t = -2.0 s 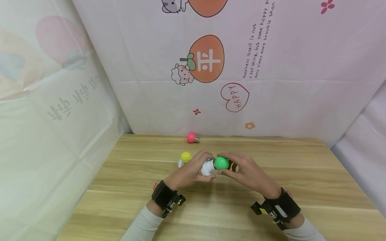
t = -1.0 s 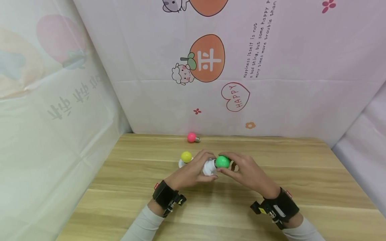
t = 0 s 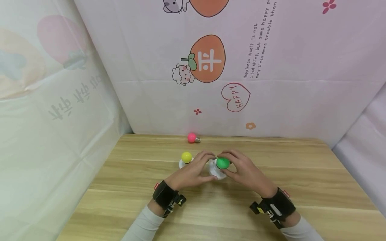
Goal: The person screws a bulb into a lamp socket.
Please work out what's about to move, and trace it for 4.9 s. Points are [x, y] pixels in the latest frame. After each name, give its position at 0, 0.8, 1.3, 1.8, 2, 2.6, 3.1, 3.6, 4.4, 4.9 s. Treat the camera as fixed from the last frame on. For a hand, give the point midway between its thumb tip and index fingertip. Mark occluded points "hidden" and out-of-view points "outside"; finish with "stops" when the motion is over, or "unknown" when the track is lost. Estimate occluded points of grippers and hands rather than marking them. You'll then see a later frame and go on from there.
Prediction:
left hand: [221, 169] [220, 168] [220, 169] [222, 169] [225, 170] [236, 169] [248, 168] [256, 168] [260, 172] [258, 175]
right hand: [224, 165] [225, 165] [225, 165] [226, 164] [229, 162] [244, 164] [252, 166] [261, 164] stops

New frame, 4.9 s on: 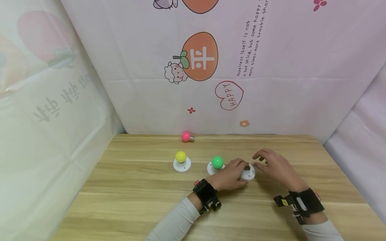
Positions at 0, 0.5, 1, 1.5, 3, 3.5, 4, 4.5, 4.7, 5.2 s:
white lamp socket: [248, 172] [247, 176] [246, 178] [244, 179] [222, 174] [214, 172] [204, 169] [197, 168] [193, 168] [189, 169]
left hand: [253, 173] [252, 174] [250, 175] [248, 177] [233, 173] [225, 171] [218, 169] [210, 168] [208, 169] [204, 170]
right hand: [257, 162] [257, 162] [256, 162] [254, 161] [232, 152] [223, 148] [214, 145] [206, 142] [202, 140] [192, 137]

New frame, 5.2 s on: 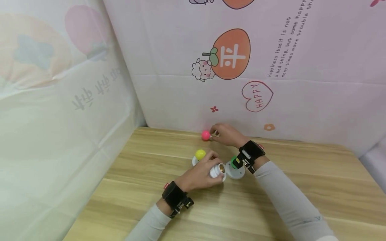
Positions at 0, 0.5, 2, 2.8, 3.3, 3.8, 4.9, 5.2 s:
pink light bulb: [206, 136] [206, 136] [205, 135] [207, 138] [209, 134] [211, 133] [225, 138] [228, 142]
right hand: [214, 137] [210, 134] [205, 135] [209, 137] [211, 135] [212, 133] [226, 140] [230, 144]

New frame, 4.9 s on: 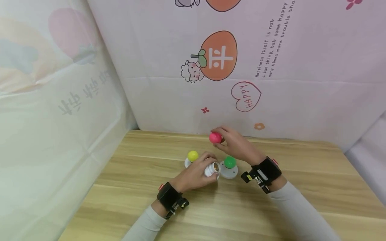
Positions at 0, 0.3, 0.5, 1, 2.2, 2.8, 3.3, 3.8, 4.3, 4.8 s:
pink light bulb: [215, 138] [219, 142] [221, 145] [226, 152] [226, 159] [227, 161] stops
right hand: [216, 140] [220, 144] [223, 147] [227, 154] [228, 161] [229, 163] [229, 164] stops

